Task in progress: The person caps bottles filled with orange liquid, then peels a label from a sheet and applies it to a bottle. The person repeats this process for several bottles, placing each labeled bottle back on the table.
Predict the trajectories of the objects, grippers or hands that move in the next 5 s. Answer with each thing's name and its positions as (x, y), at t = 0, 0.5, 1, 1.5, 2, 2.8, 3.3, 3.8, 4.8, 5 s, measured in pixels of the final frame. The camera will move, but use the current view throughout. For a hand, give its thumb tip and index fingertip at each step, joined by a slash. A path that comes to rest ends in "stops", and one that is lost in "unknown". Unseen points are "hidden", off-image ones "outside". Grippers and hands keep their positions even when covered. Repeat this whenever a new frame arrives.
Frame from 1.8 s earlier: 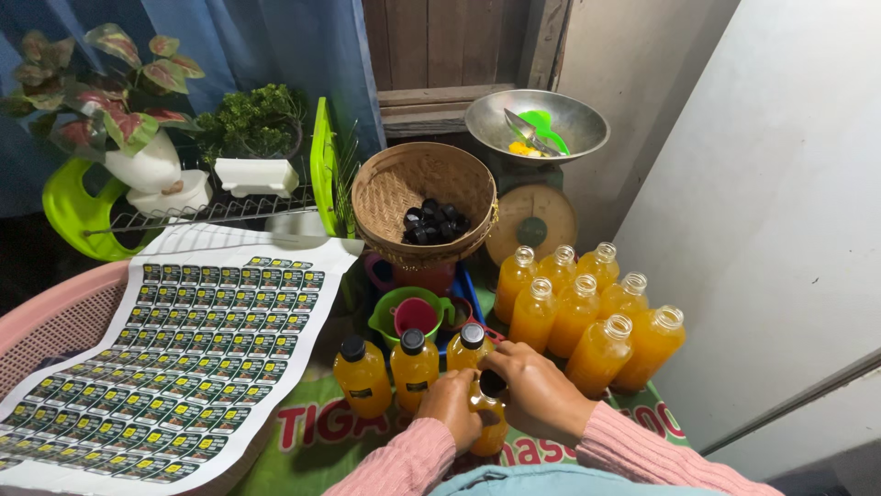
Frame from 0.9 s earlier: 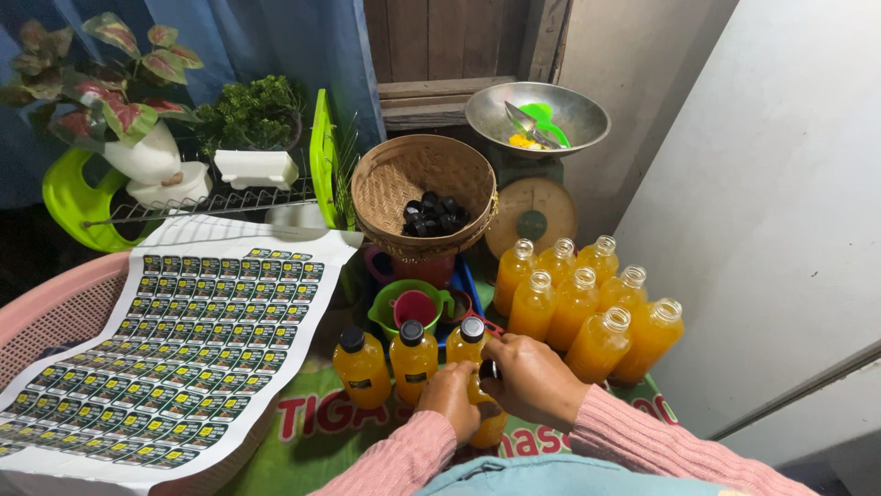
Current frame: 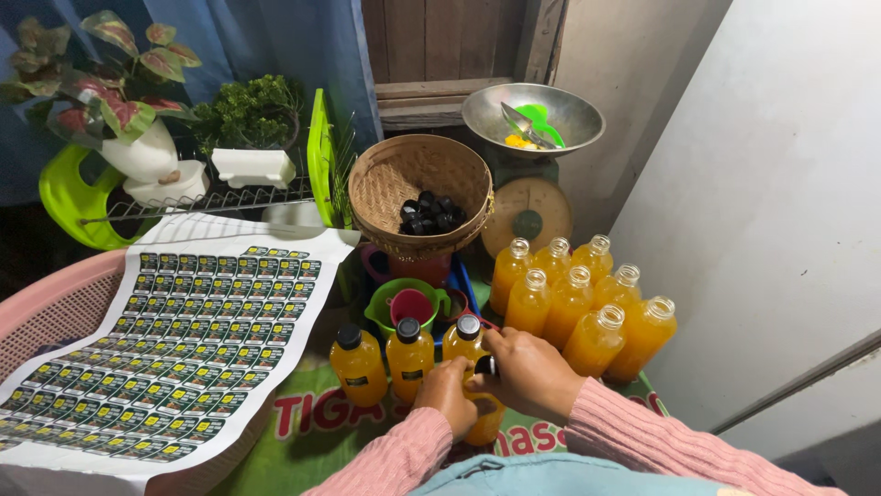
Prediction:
plastic bottle of orange drink: (482, 412) (479, 411) (480, 411) (482, 409) (481, 390) (484, 364) (516, 347) (524, 358) (515, 353) (517, 353)
black bottle cap: (486, 366) (486, 364) (488, 366) (486, 369) (489, 336) (500, 255) (532, 214) (546, 231) (527, 229) (535, 229)
left hand: (492, 406)/(469, 370) (464, 397)/(445, 354) (432, 362)/(418, 320) (489, 437)/(462, 366) (510, 425)/(467, 341) (536, 370)/(492, 298) (570, 351)/(529, 275) (567, 374)/(563, 301) (564, 361)/(545, 289) (562, 361)/(539, 292)
right hand: (478, 384)/(491, 347) (475, 384)/(495, 355) (478, 387)/(498, 360) (483, 396)/(480, 353) (482, 363)/(491, 343) (480, 268)/(486, 261) (531, 216)/(517, 208) (534, 224)/(512, 225) (539, 215)/(505, 205) (517, 226)/(507, 213)

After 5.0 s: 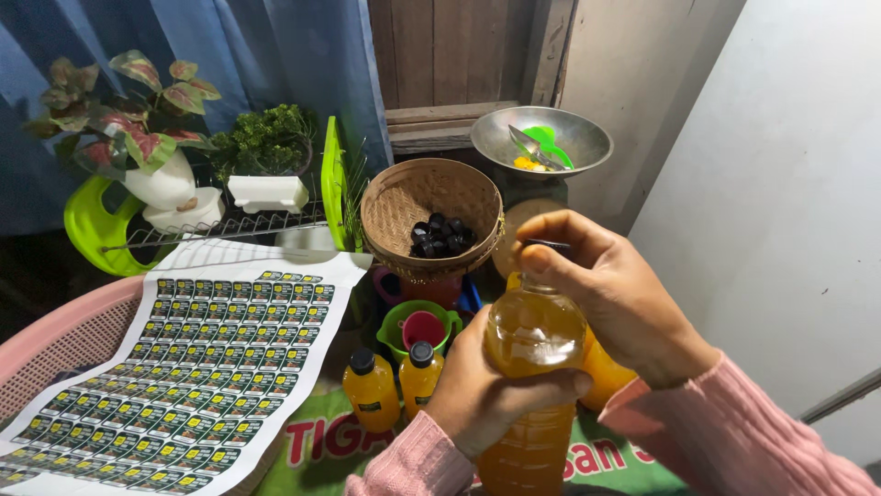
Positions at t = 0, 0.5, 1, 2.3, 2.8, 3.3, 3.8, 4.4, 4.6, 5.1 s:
plastic bottle of orange drink: (531, 379) (533, 377) (538, 349) (558, 374) stops
black bottle cap: (545, 254) (542, 254) (546, 210) (584, 220) (580, 232) (575, 242) (576, 243) (572, 245) (573, 247) (568, 242)
left hand: (578, 387)/(551, 316) (578, 385)/(546, 318) (582, 349)/(564, 288) (610, 384)/(589, 314) (608, 383)/(588, 311) (602, 386)/(584, 319) (604, 381)/(588, 312) (603, 385)/(588, 327) (603, 387)/(590, 327) (597, 381)/(581, 317)
right hand: (528, 252)/(517, 238) (557, 251)/(520, 235) (586, 200)/(532, 179) (628, 218)/(569, 191) (626, 233)/(570, 204) (617, 240)/(562, 219) (597, 247)/(570, 226) (615, 246)/(566, 222) stops

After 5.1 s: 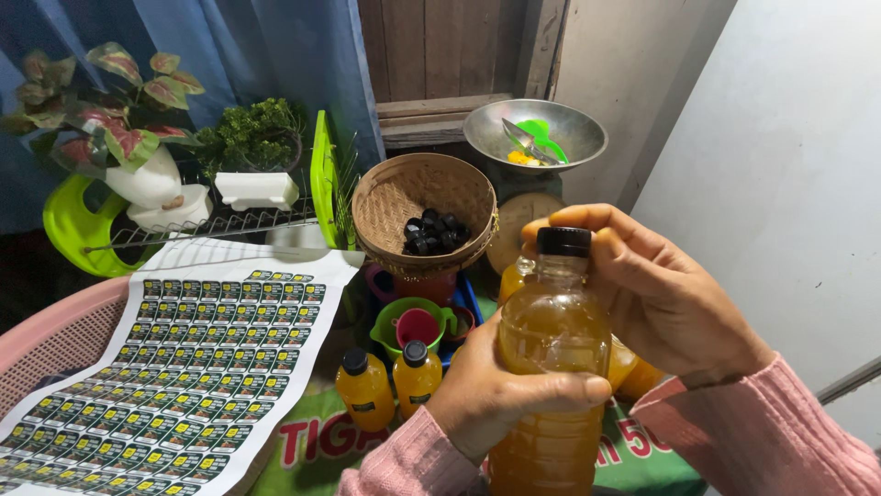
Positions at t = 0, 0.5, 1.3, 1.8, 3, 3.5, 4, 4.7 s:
black bottle cap: (564, 241) (563, 246) (563, 252) (552, 247) (545, 234) (547, 236) (552, 235) (559, 219)
left hand: (593, 385)/(578, 318) (595, 391)/(584, 326) (594, 388)/(579, 325) (583, 379)/(569, 319) (576, 369)/(569, 308) (579, 375)/(572, 315) (590, 384)/(585, 325) (584, 387)/(579, 314)
right hand: (616, 243)/(567, 225) (607, 240)/(555, 220) (573, 251)/(562, 233) (582, 237)/(552, 221) (584, 229)/(540, 208) (578, 235)/(542, 212) (593, 225)/(530, 212) (599, 218)/(552, 194)

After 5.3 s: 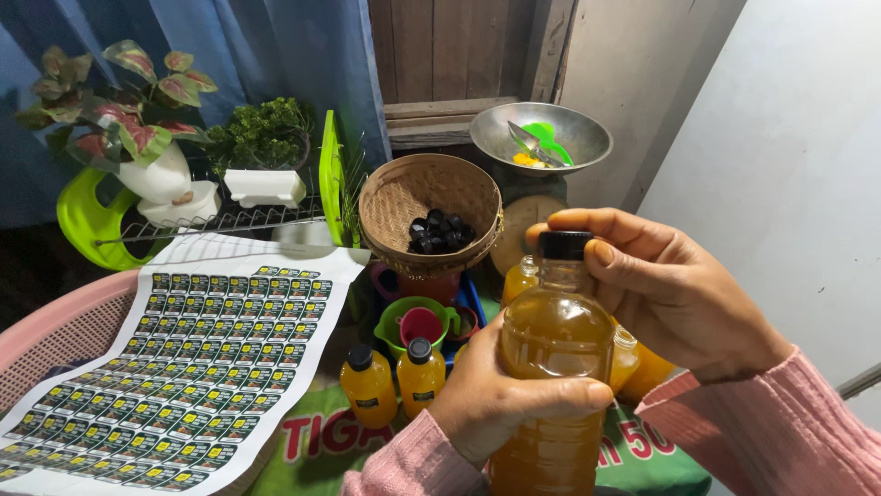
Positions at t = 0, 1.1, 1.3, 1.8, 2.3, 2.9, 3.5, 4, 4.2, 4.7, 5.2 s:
plastic bottle of orange drink: (552, 379) (555, 378) (552, 375) (553, 374) (554, 374) (558, 378) (553, 379) (553, 383) (553, 382) (516, 355) (521, 353)
black bottle cap: (564, 245) (573, 251) (569, 250) (571, 253) (567, 251) (573, 255) (566, 254) (568, 255) (570, 251) (549, 268) (550, 262)
left hand: (597, 389)/(587, 322) (609, 387)/(588, 310) (601, 386)/(590, 327) (600, 384)/(581, 309) (596, 384)/(588, 329) (601, 387)/(588, 310) (601, 387)/(586, 317) (599, 394)/(581, 315) (609, 392)/(579, 308) (498, 305)/(506, 275) (539, 397)/(527, 303)
right hand: (603, 243)/(556, 221) (636, 228)/(571, 230) (646, 209)/(554, 217) (612, 257)/(565, 227) (633, 245)/(548, 215) (616, 260)/(556, 231) (610, 267)/(552, 233) (593, 255)/(546, 236) (571, 273)/(543, 238) (541, 294)/(519, 248) (546, 288)/(524, 241)

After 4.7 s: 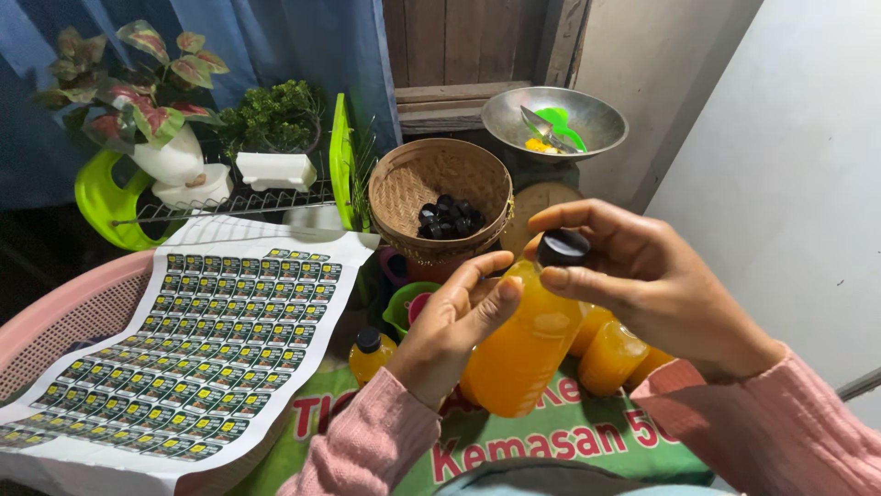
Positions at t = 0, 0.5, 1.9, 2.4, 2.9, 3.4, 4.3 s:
plastic bottle of orange drink: (527, 336) (531, 335) (491, 370) (497, 403) (487, 413) (483, 416) (486, 406)
black bottle cap: (563, 249) (564, 243) (503, 309) (507, 361) (497, 379) stops
left hand: (510, 286)/(518, 258) (549, 378)/(538, 286) (502, 406)/(492, 325) (449, 407)/(431, 334) (436, 405)/(435, 341) (431, 402)/(434, 339) (445, 358)/(454, 353)
right hand: (554, 275)/(533, 230) (559, 269)/(538, 222) (492, 341)/(472, 300) (502, 388)/(490, 358) (496, 406)/(485, 377) (498, 410)/(480, 374) (499, 342)/(488, 330)

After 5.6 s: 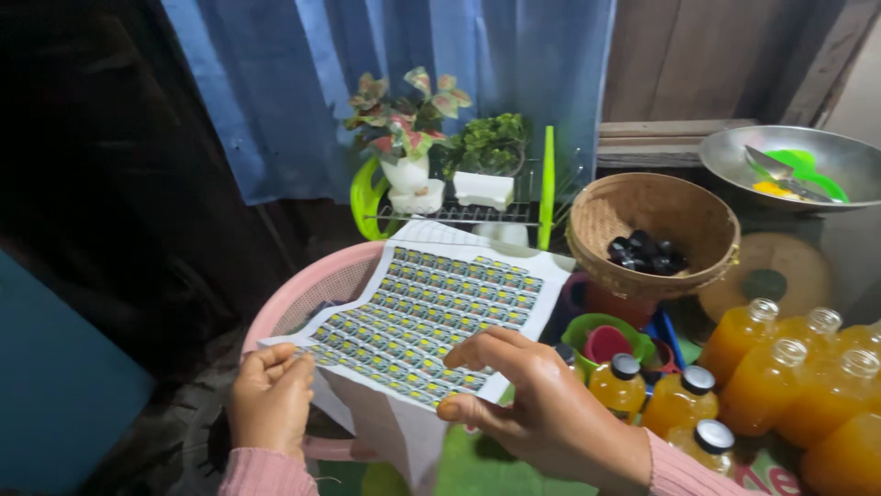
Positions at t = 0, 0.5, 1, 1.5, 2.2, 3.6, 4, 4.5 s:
sheet of printed labels: (427, 324) (409, 300) (375, 295) (377, 281) (400, 281) (413, 287) stops
left hand: (310, 356)/(296, 350) (296, 342)/(301, 352) (295, 340)/(319, 329) (349, 336)/(360, 328) (375, 348)/(374, 340) (382, 353)/(368, 344) (385, 356)/(361, 358) (381, 350)/(366, 352)
right hand: (446, 412)/(453, 369) (419, 399)/(401, 368) (468, 398)/(430, 371) (365, 368)/(375, 350) (389, 369)/(392, 364) (392, 357)/(393, 356) (387, 363)/(390, 361) (383, 355)/(386, 360)

